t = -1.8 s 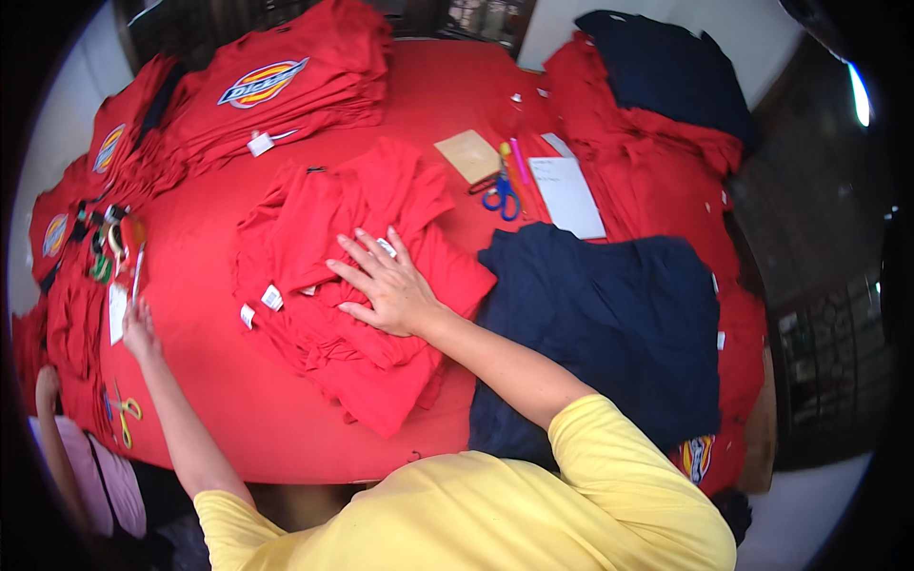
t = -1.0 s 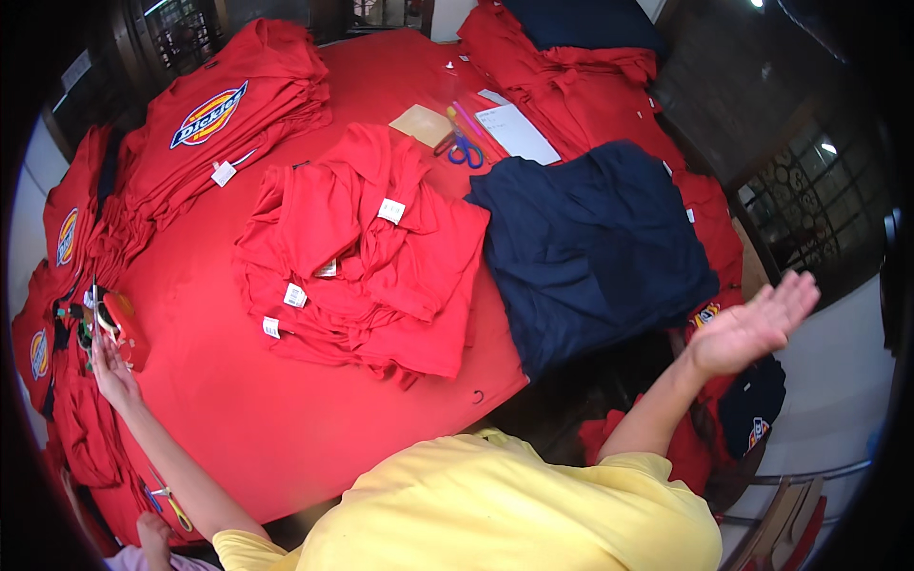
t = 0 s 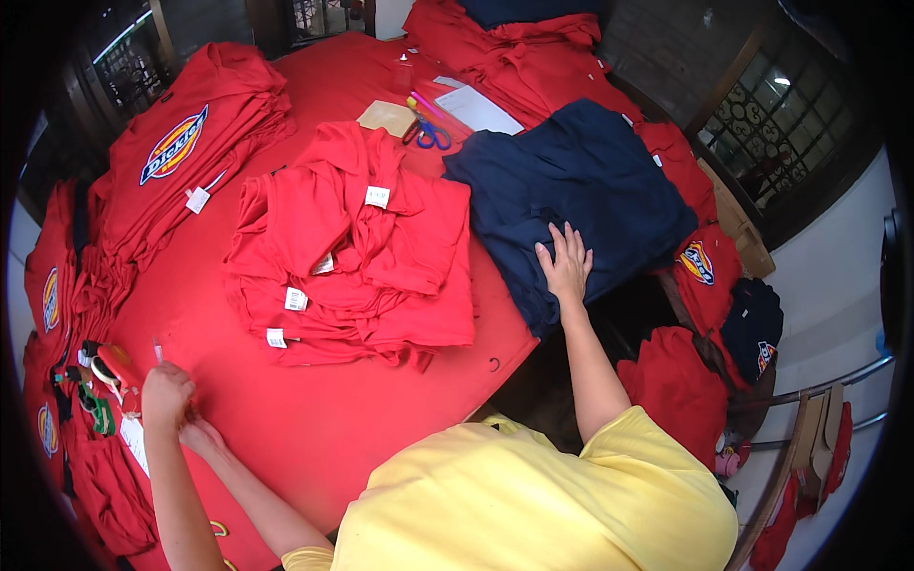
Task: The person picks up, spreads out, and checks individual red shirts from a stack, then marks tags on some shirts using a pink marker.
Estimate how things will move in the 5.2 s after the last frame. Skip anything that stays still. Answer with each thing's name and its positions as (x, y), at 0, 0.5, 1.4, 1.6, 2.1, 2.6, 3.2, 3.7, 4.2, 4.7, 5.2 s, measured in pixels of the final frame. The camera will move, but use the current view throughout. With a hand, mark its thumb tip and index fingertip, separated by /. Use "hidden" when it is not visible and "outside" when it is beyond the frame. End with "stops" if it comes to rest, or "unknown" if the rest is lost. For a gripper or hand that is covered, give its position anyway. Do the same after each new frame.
left hand: (187, 391)/(180, 393) (267, 356)/(253, 340) (267, 351)/(263, 331) (333, 546)/(273, 550) unknown
right hand: (537, 248)/(554, 226) (540, 245)/(563, 224) (410, 284)/(414, 233) (408, 303)/(403, 265) (405, 303)/(400, 266) (406, 304)/(400, 267) (404, 306)/(399, 270) (423, 333)/(417, 304) (644, 441)/(645, 444) (684, 373)/(686, 366) (703, 340)/(718, 335)

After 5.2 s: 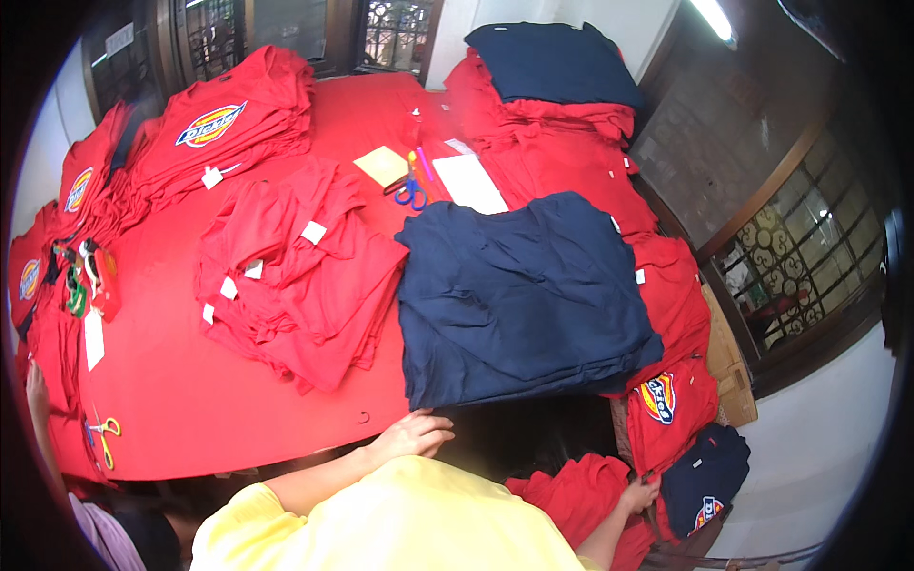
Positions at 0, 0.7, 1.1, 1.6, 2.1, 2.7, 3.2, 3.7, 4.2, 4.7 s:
stack of red T-shirts: (297, 271) (297, 271) (296, 273) (271, 289) (271, 296) (275, 280) stops
left hand: (437, 444)/(449, 436) (293, 406)/(293, 394) (286, 393)/(286, 380) (218, 378)/(223, 374) (235, 378)/(227, 373) (263, 195)/(261, 180) (279, 211)/(278, 203) (202, 237)/(194, 218) (260, 366)/(228, 371) (151, 363)/(131, 353)
right hand: (642, 479)/(661, 479) (454, 332)/(477, 297) (375, 285)/(396, 274) (265, 370)/(244, 333) (290, 268)/(280, 269) (276, 355)/(251, 336) (272, 363)/(258, 351) (273, 341)/(252, 318) (278, 293)/(273, 294) (430, 226)/(404, 217)

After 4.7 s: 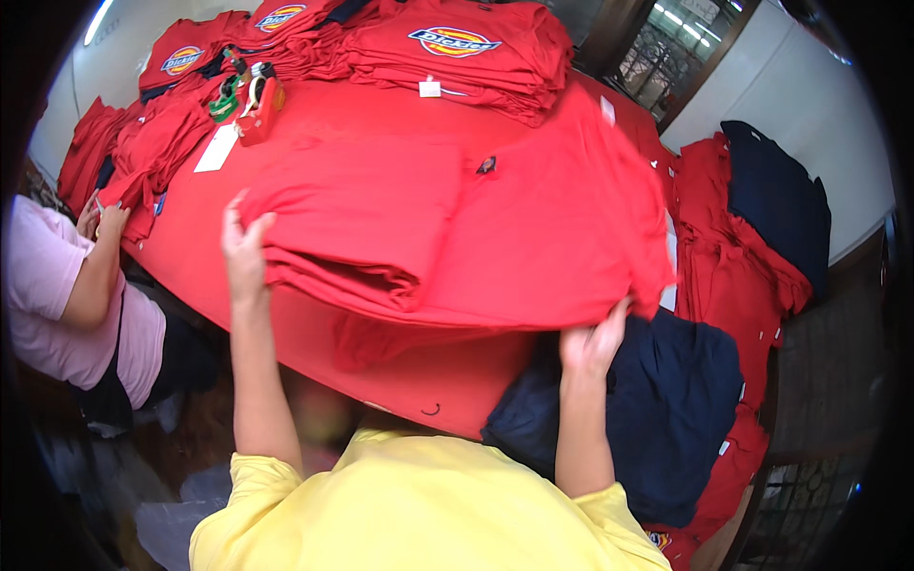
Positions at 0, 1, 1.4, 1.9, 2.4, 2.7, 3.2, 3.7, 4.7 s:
stack of red T-shirts: (457, 236) (455, 260) (411, 254) (407, 228) (405, 233) (412, 229) (362, 212) stops
red T-shirt with neck label: hidden hidden hidden (403, 227) (399, 231) (405, 227) (404, 235) (360, 255) (313, 312)
left hand: (270, 216)/(255, 192) (477, 310)/(482, 264) (241, 265)/(234, 273) (544, 272)/(548, 249) (464, 327)/(474, 263) (483, 325)/(479, 252) (341, 199)/(337, 186) (259, 359)/(258, 335) (132, 395)/(111, 352)
right hand: (625, 293)/(607, 266) (581, 374)/(554, 336) (467, 311)/(471, 293) (511, 269)/(485, 254) (505, 274)/(488, 254) (532, 267)/(526, 246) (575, 225)/(560, 231) (434, 200)/(432, 189) (502, 182)/(501, 160)

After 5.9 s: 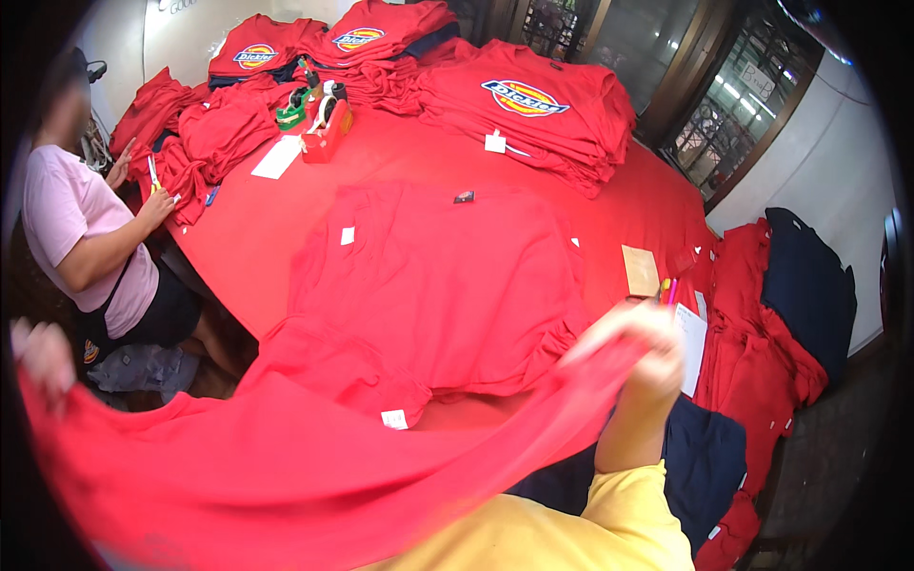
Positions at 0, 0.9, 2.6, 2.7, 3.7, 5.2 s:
red T-shirt with neck label: (328, 471) (461, 311) (449, 422) (450, 421) (452, 431) (424, 454)
red T-shirt with neck label: (443, 285) (443, 285) (452, 394) (452, 393) (422, 389) (393, 417)
right hand: (606, 360)/(581, 336) (549, 219)/(543, 203) (656, 377)/(652, 377) (653, 372)/(649, 373) (477, 357)/(435, 344) (514, 353)/(507, 329)

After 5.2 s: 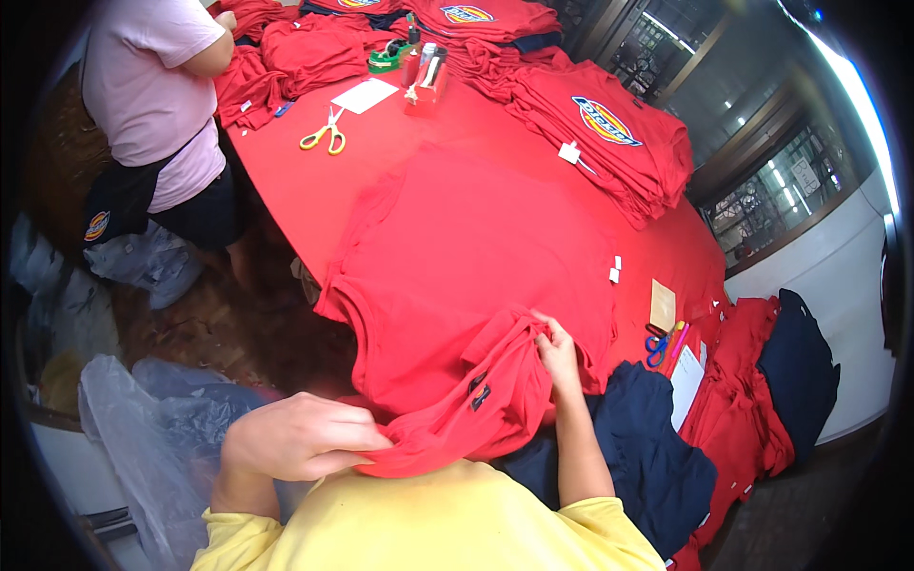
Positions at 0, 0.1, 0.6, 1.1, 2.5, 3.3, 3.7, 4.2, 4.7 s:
red T-shirt with neck label: (450, 414) (437, 414) (356, 333) (302, 299) (346, 279) (346, 282) (347, 283) (348, 288) (358, 290)
red T-shirt with neck label: (436, 368) (424, 366) (468, 211) (468, 211) (510, 273) (502, 270) (504, 267) (501, 272) (511, 271)
left hand: (362, 471)/(381, 457) (314, 485)/(334, 473) (210, 296)/(225, 278) (282, 107)/(304, 86) (450, 274)/(461, 250) (401, 167)/(403, 171) (410, 156)/(413, 162) (416, 266)/(428, 250) (466, 245)/(484, 236)
right hand: (534, 335)/(532, 312) (554, 332)/(546, 313) (508, 278)/(503, 235) (416, 350)/(413, 333) (422, 344)/(420, 321) (425, 344)/(422, 322) (427, 344)/(424, 321) (457, 345)/(461, 328) (479, 350)/(485, 336)

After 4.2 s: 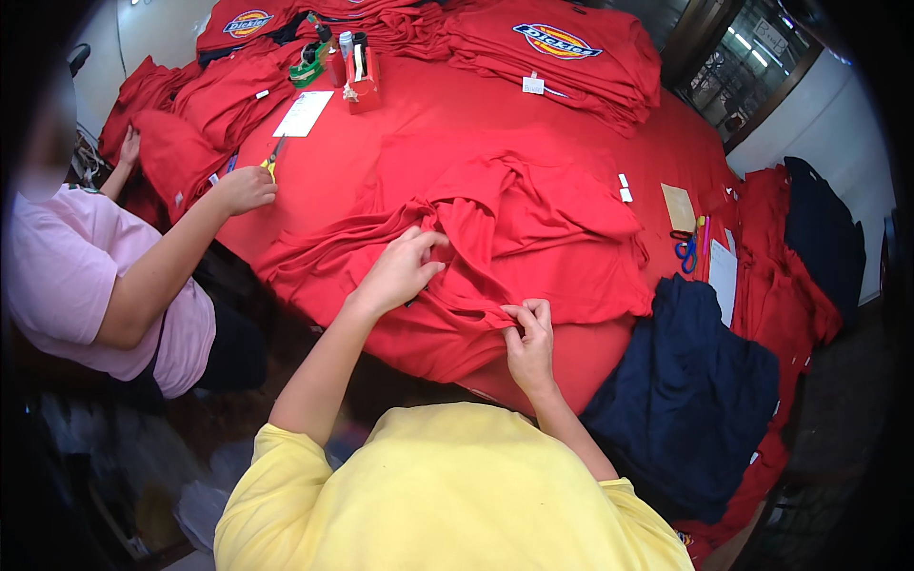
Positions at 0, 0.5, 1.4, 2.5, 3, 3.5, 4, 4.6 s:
red T-shirt with neck label: (378, 311) (389, 308) (429, 308) stops
red T-shirt with neck label: (528, 253) (536, 243) (545, 227) (557, 217) (560, 206) (556, 200) (554, 209) (551, 209)
small dark thread snips: (681, 236) (681, 236) (681, 236) (681, 236) (681, 236) (678, 249) (674, 261) (538, 257)
left hand: (438, 268)/(443, 247) (478, 225)/(493, 210) (503, 220)/(499, 217) (527, 264)/(526, 258) (518, 263)/(514, 256) stops
right hand: (506, 327)/(504, 311) (527, 323)/(529, 308) (550, 257)/(550, 259) (533, 255)/(541, 252) (693, 242)/(693, 239) (669, 235)/(677, 236) (676, 267)/(681, 261) (543, 285)/(545, 264)

